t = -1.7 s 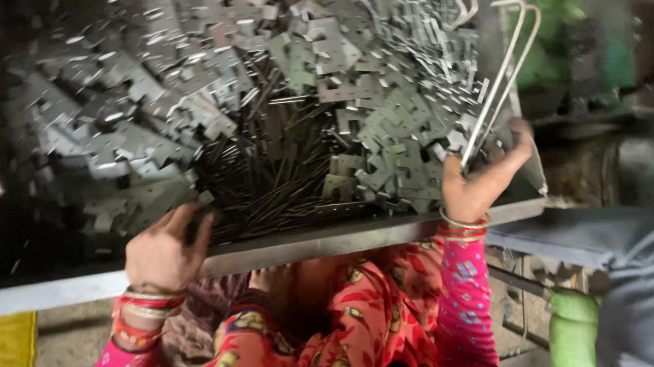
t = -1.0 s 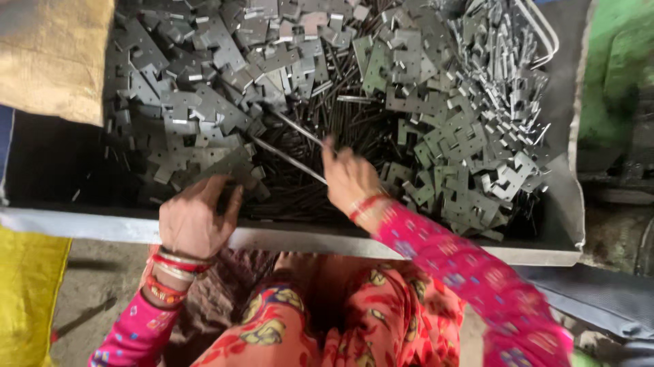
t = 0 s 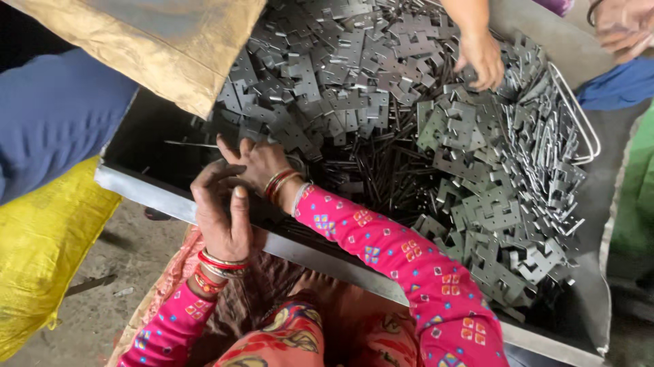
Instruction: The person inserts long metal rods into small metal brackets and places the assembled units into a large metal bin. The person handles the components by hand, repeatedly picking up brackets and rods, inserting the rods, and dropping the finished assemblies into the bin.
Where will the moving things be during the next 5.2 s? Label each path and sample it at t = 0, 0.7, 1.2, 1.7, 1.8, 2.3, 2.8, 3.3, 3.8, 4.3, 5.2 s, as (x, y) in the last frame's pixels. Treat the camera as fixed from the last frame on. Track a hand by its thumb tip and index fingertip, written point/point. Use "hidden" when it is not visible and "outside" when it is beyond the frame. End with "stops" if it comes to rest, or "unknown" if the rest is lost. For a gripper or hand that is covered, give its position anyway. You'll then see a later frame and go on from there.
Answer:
U-shaped wire rake: (209, 148) (342, 171) (346, 168) (309, 181) (275, 189) (294, 224) stops
notched steel hinge bracket: hidden hidden hidden hidden hidden (435, 229) (442, 231) (446, 228) (530, 210) (475, 199) (450, 199)
notched steel hinge bracket: hidden hidden hidden hidden hidden (377, 179) (380, 179) (394, 179) (409, 179) (406, 153) (403, 183)
left hand: (241, 189)/(222, 165) (241, 185)/(223, 162) (253, 182)/(233, 159) (266, 180)/(251, 161) (267, 181)/(253, 163) (291, 186)/(280, 182) (381, 196)/(381, 178) (401, 180)/(408, 172) (419, 182)/(418, 172) (409, 133)/(413, 135) (424, 192)/(420, 173)
right hand: (241, 160)/(235, 134) (381, 200)/(370, 163) (379, 189)/(367, 157) (339, 218)/(350, 182) (307, 223)/(319, 189) (432, 234)/(449, 225) (437, 232)/(443, 227) (459, 232)/(466, 227) (536, 237)/(542, 235) (463, 199)/(467, 190) (451, 193)/(432, 183)

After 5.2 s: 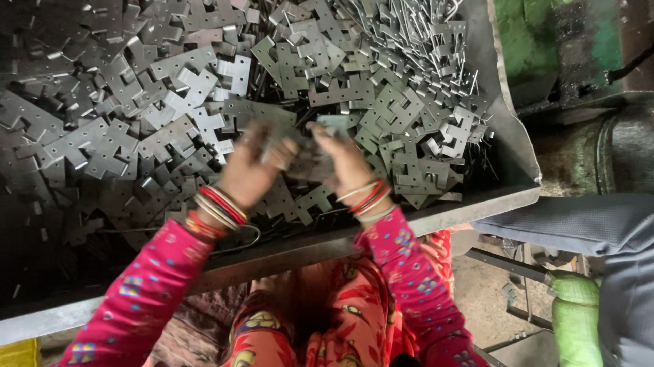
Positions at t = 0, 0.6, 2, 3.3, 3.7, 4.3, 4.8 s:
notched steel hinge bracket: (325, 138) (241, 122) (252, 125) (204, 95) hidden hidden hidden
notched steel hinge bracket: (276, 145) (234, 101) (248, 107) (213, 76) hidden hidden hidden
notched steel hinge bracket: hidden hidden hidden (292, 180) (294, 176) (305, 137) (323, 160)
left hand: (291, 148)/(280, 128) (238, 125)/(238, 113) (245, 134)/(245, 118) (190, 122)/(178, 93) outside (255, 168)/(249, 141) (214, 134)/(193, 103)
right hand: (318, 133)/(301, 130) (293, 168)/(296, 146) (381, 101)/(368, 103) (295, 192)/(300, 175) (294, 187)/(303, 177) (303, 156)/(304, 151) (314, 149)/(297, 147)

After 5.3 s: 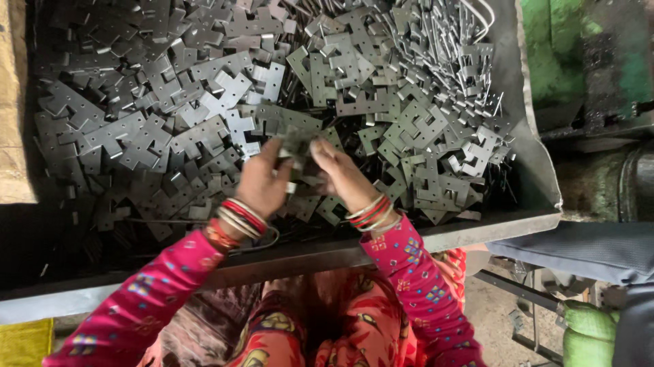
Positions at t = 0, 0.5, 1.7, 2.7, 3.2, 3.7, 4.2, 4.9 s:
notched steel hinge bracket: (305, 158) (291, 154) hidden hidden hidden hidden hidden hidden
notched steel hinge bracket: hidden hidden hidden (309, 129) (381, 110) (299, 122) (292, 119) (230, 70)
notched steel hinge bracket: hidden hidden hidden (248, 81) (252, 86) (292, 110) (286, 110) (221, 60)
notched steel hinge bracket: hidden hidden (336, 199) (336, 199) (336, 199) (336, 199) (336, 199) (317, 212)
left hand: (291, 163)/(289, 144) (279, 163)/(278, 138) (269, 135)/(279, 108) (238, 91)/(231, 83) (249, 91)/(249, 85) (285, 134)/(283, 110) (278, 133)/(276, 112) (209, 99)/(205, 64)
right hand: (316, 149)/(309, 142) (324, 150)/(337, 128) (425, 102)/(434, 84) (325, 139)/(315, 122) (383, 84)/(378, 84) (321, 136)/(325, 119) (349, 187)/(354, 167) (331, 195)/(325, 183)

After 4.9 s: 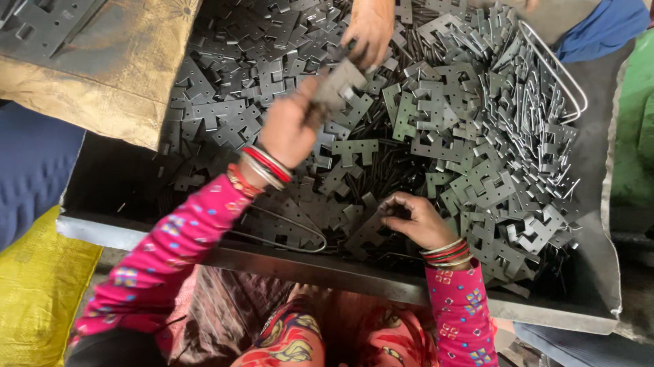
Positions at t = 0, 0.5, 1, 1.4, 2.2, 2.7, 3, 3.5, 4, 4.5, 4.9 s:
notched steel hinge bracket: (370, 232) (365, 230) (376, 223) (490, 185) (367, 174) (379, 172) (379, 169) (415, 167) (381, 159) (373, 157) (367, 158)
notched steel hinge bracket: hidden hidden hidden hidden (349, 116) (350, 130) (350, 138) (347, 128) (372, 150) (369, 150) (361, 151)
thin metal rod: hidden hidden hidden hidden (364, 173) (377, 169) (386, 171) (401, 175) hidden hidden hidden
left hand: (316, 111)/(325, 82) (150, 31)/(149, 20) (192, 34)/(184, 21) (351, 156)/(359, 140) (339, 121)/(334, 109) (343, 136)/(338, 120) (344, 141)/(339, 127) (341, 127)/(338, 122) (357, 157)/(363, 147) (357, 154)/(361, 152) (354, 156)/(356, 142)
right hand: (384, 221)/(381, 210) (381, 221)/(375, 211) (382, 223)/(378, 215) (525, 181)/(502, 171) (369, 185)/(376, 172) (367, 188)/(374, 178) (363, 185)/(369, 181) (402, 163)/(391, 159) (402, 157)/(390, 150) (391, 163)/(391, 151) (341, 272)/(356, 251)

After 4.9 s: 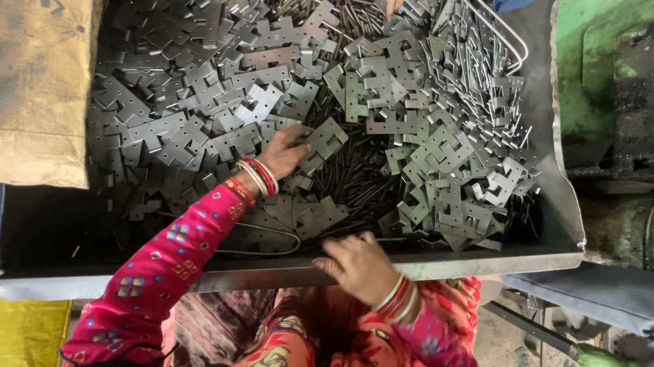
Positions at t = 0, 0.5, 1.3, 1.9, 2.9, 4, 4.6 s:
notched steel hinge bracket: (324, 146) (270, 83) hidden hidden hidden hidden hidden
notched steel hinge bracket: (319, 140) (264, 80) hidden hidden hidden hidden hidden
left hand: (312, 146)/(313, 131) (229, 131)/(240, 96) (217, 145)/(209, 126) (240, 163)/(228, 132) (240, 163)/(226, 132) (234, 172)/(220, 147) (241, 170)/(231, 139)
right hand: (316, 267)/(329, 241) (319, 285)/(321, 259) (323, 285)/(324, 257) (323, 270)/(328, 253) (321, 274)/(324, 244) (319, 297)/(321, 267) outside

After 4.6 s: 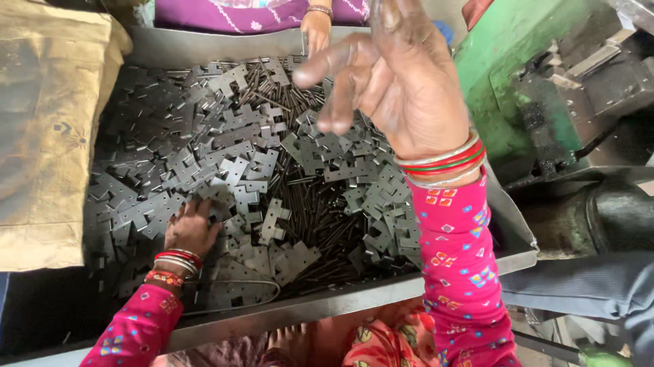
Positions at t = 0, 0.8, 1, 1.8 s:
left hand: (219, 227)/(207, 201) (221, 241)/(203, 210) (222, 241)/(205, 209) (224, 245)/(208, 213)
right hand: (387, 29)/outside (355, 270)/(360, 261) (358, 270)/(361, 262) (361, 274)/(364, 267)

